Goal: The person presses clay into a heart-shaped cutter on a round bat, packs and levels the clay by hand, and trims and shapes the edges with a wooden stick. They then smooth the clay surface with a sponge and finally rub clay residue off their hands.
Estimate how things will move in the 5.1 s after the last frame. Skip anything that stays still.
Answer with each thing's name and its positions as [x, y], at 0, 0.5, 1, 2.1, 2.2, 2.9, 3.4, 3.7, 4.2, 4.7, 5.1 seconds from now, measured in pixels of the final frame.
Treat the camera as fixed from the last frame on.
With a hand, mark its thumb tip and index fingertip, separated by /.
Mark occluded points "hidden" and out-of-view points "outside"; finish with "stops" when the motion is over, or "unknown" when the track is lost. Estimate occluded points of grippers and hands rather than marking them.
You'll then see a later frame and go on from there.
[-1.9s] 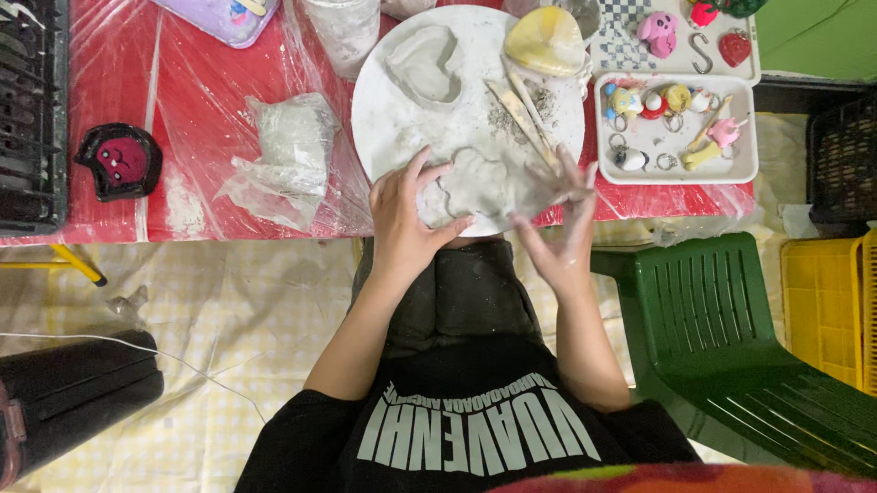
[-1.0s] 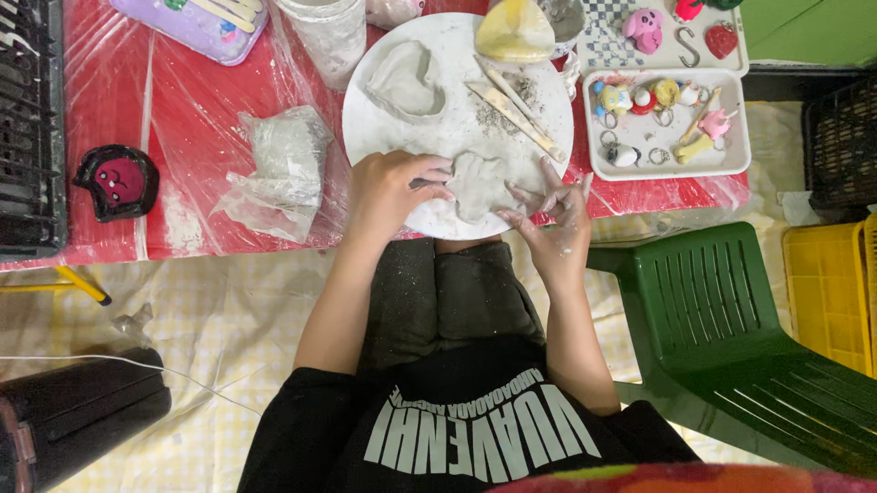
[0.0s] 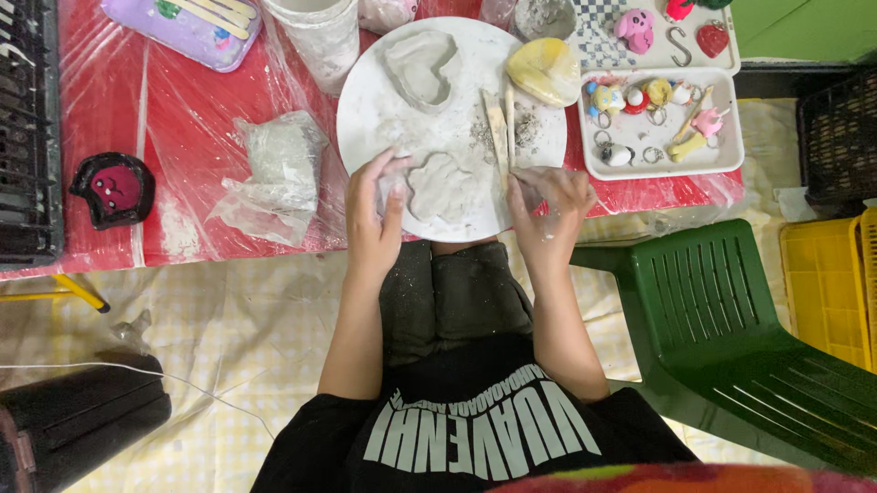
pair of wooden sculpting sticks: [502, 134] [503, 135] [506, 126] [377, 126] [380, 125] [383, 71] stops
left hand: [401, 185]/[389, 152] [412, 198]/[408, 171] [429, 196]/[429, 174] [366, 165]/[354, 155] [366, 167]/[352, 150] [459, 195]/[456, 170] [483, 186]/[479, 163] [472, 184]/[466, 168] [463, 218]/[465, 199] [462, 217]/[463, 193] [455, 218]/[450, 180]
right hand: [510, 184]/[517, 173] [514, 191]/[528, 166] [517, 177]/[527, 164] [543, 154]/[551, 130] [532, 153]/[539, 124] [529, 176]/[542, 157] [492, 205]/[527, 182] [493, 203]/[529, 174] [501, 200]/[506, 184] [491, 216]/[501, 196] [472, 215]/[485, 196]

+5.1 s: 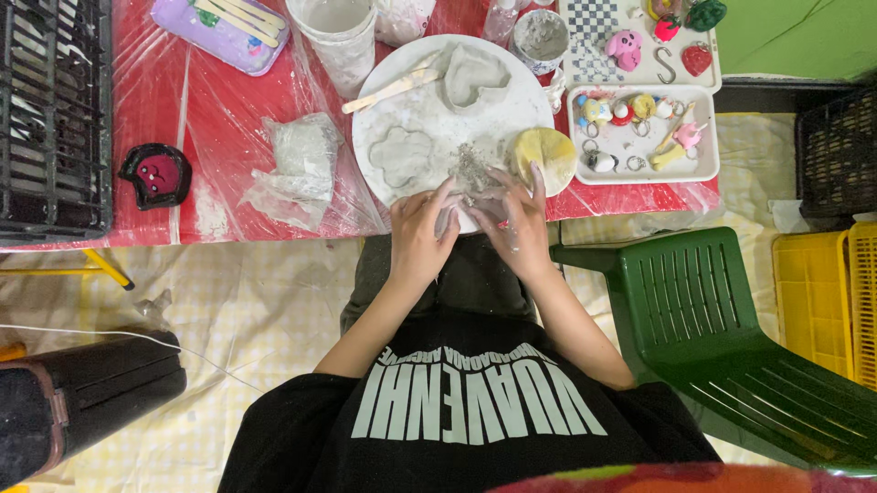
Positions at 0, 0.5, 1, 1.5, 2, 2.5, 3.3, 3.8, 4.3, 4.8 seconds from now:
small lump of grey clay: [456, 203] [445, 211] [435, 213] [426, 214] [419, 215] [413, 215] [419, 216] [423, 208] [431, 207] hidden
left hand: [455, 214]/[451, 179] [420, 182]/[432, 155] [430, 176]/[440, 147] [405, 170]/[433, 121] [391, 165]/[401, 137] [376, 179]/[378, 146] [378, 178]/[385, 148] [386, 169]/[395, 140] [401, 157]/[398, 130] [401, 155]/[398, 130]
right hand: [471, 212]/[483, 195] [445, 224]/[450, 205] [471, 205]/[495, 146] [403, 252]/[382, 159] [501, 148]/[497, 113] [460, 191]/[470, 155] [443, 188]/[451, 174] [434, 220]/[449, 213] [451, 231]/[466, 217] [446, 237]/[454, 220]

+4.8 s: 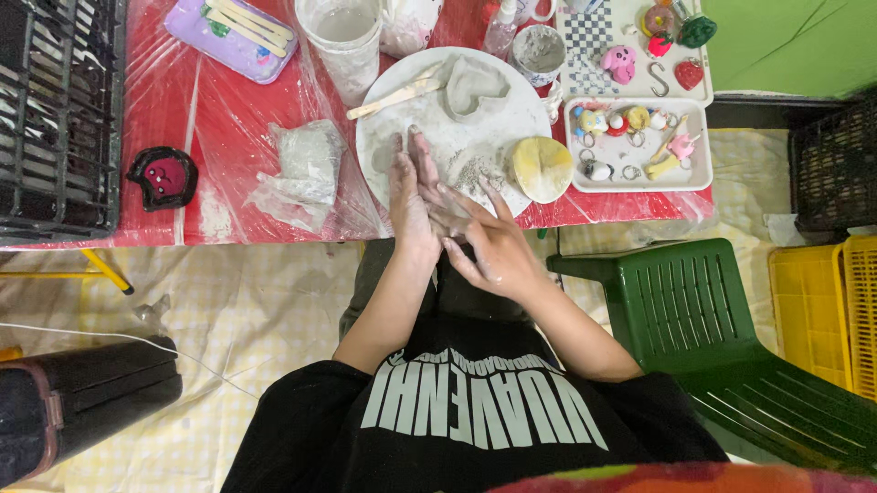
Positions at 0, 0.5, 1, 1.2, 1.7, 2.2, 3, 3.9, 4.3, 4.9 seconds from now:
left hand: [403, 162]/[400, 138] [422, 156]/[403, 128] [428, 144]/[407, 108] [434, 149]/[434, 108] [421, 164]/[417, 119] [416, 158]/[400, 117] [405, 154]/[397, 125] [421, 169]/[446, 126] [449, 160]/[502, 139] [430, 146]/[470, 117]
right hand: [445, 241]/[454, 224] [460, 235]/[465, 227] [472, 251]/[469, 230] [475, 242]/[491, 220] [476, 219]/[495, 201] [470, 227]/[480, 196] [453, 240]/[449, 194] [421, 234]/[405, 142] [431, 240]/[409, 144] [520, 170]/[497, 121]

